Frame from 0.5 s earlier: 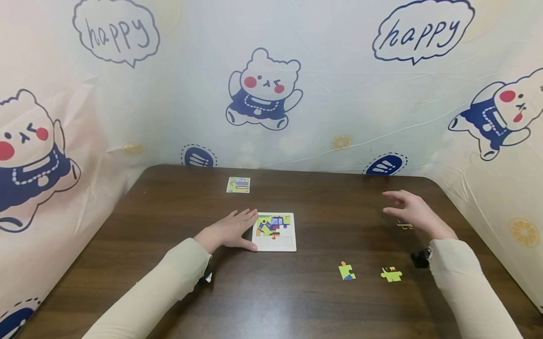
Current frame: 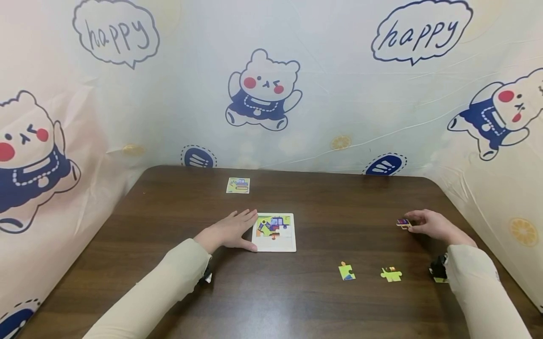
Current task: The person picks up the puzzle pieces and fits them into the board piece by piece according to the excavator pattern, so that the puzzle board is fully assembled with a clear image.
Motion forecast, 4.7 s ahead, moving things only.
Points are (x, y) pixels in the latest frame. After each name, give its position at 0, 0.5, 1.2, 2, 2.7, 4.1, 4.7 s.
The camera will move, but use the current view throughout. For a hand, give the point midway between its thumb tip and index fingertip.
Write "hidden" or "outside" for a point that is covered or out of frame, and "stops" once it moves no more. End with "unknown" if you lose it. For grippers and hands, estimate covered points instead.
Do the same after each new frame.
purple and red puzzle piece: (404, 224) (403, 222) (352, 203) (290, 225) (287, 230) stops
right hand: (399, 225) (401, 226) (351, 206) (289, 225) (278, 233) (276, 235) (286, 230)

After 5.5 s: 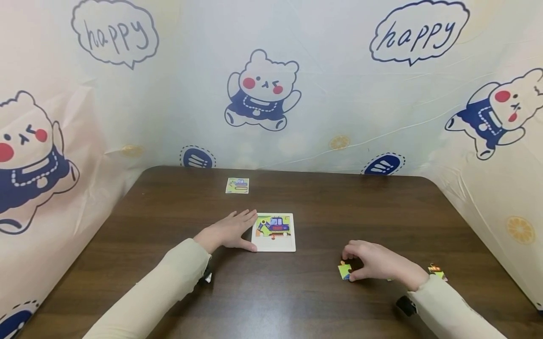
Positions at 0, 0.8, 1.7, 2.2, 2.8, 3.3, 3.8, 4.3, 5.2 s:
green puzzle piece with blue corner: (345, 271) (326, 253) (262, 243) stops
right hand: (339, 271) (323, 257) (262, 246) (257, 244) (255, 246) (255, 245) (271, 235) (318, 228) (383, 272)

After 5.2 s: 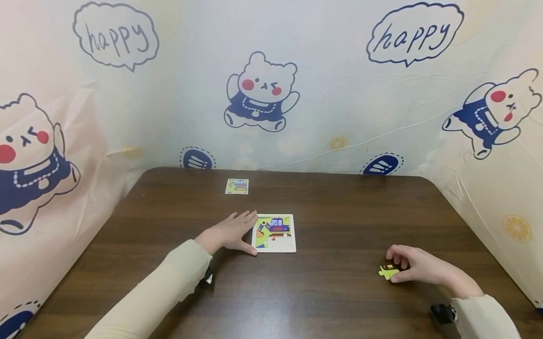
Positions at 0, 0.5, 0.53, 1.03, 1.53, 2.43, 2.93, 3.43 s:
lime green puzzle piece with tabs: (389, 272) (389, 273) (389, 273) (377, 265) (340, 246) (277, 243) (272, 241) (273, 242)
right hand: (382, 271) (386, 275) (385, 275) (372, 267) (336, 249) (276, 245) (269, 245) (266, 245)

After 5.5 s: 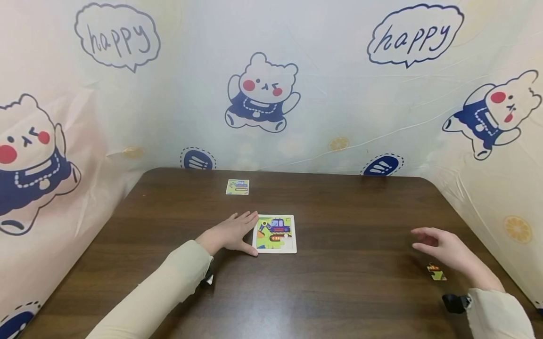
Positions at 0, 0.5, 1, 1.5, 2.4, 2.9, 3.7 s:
green puzzle piece with orange stripe: (436, 273) (435, 271) (436, 271) (433, 265) (336, 228) (295, 236) hidden
right hand: (404, 241) (431, 271) (431, 275) (427, 268) (331, 232) (292, 241) unknown

